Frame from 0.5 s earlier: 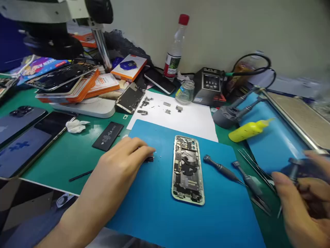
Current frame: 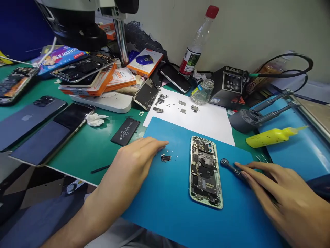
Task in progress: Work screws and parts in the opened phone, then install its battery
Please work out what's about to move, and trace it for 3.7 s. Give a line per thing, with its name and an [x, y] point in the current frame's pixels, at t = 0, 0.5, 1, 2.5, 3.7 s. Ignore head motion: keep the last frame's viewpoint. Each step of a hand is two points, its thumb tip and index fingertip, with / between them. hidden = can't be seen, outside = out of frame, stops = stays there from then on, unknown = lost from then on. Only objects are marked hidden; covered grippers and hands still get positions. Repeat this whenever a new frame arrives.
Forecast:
opened phone chassis: [206, 172] [204, 157] [224, 195] [196, 215] [196, 215]
dark blue-grey precision screwdriver: [237, 172] [275, 205] [275, 205] [275, 205] hidden
grey knurled precision screwdriver: [246, 159] [256, 137] [211, 126] [216, 183] [232, 176]
left hand: [154, 147]/[169, 143] [247, 223]/[217, 168] [206, 225]/[221, 205] [178, 194]/[195, 181] [177, 199]/[189, 199]
right hand: [247, 180]/[238, 166] [229, 127]/[246, 117] [204, 122]/[206, 114] [224, 172]/[223, 145] [238, 169]/[236, 146]

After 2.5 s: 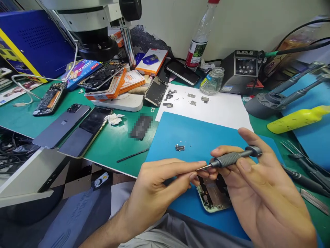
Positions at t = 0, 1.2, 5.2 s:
opened phone chassis: [214, 192] [214, 192] [228, 173]
grey knurled precision screwdriver: [229, 159] [246, 153] hidden
left hand: [195, 176]/[210, 162] [195, 182]/[206, 181] [200, 203]/[199, 162]
right hand: [240, 153]/[238, 130] [255, 151]/[253, 130] unknown

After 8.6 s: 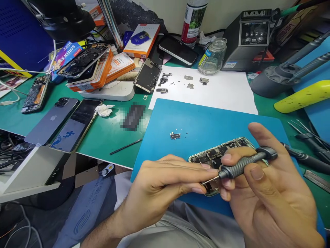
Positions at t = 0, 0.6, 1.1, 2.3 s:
left hand: [204, 186]/[229, 173] [206, 191]/[230, 173] [210, 197]/[232, 174] [204, 191]/[230, 175]
right hand: [250, 160]/[250, 125] [250, 157]/[245, 125] stops

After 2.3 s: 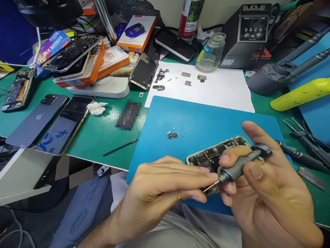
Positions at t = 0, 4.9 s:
left hand: [203, 194]/[233, 178] [210, 179]/[227, 183]

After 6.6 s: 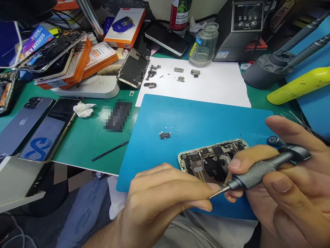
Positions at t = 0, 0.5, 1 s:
left hand: [206, 197]/[224, 194] [207, 197]/[220, 201] [203, 202]/[229, 187]
right hand: [264, 168]/[267, 120] [257, 165]/[260, 117] unknown

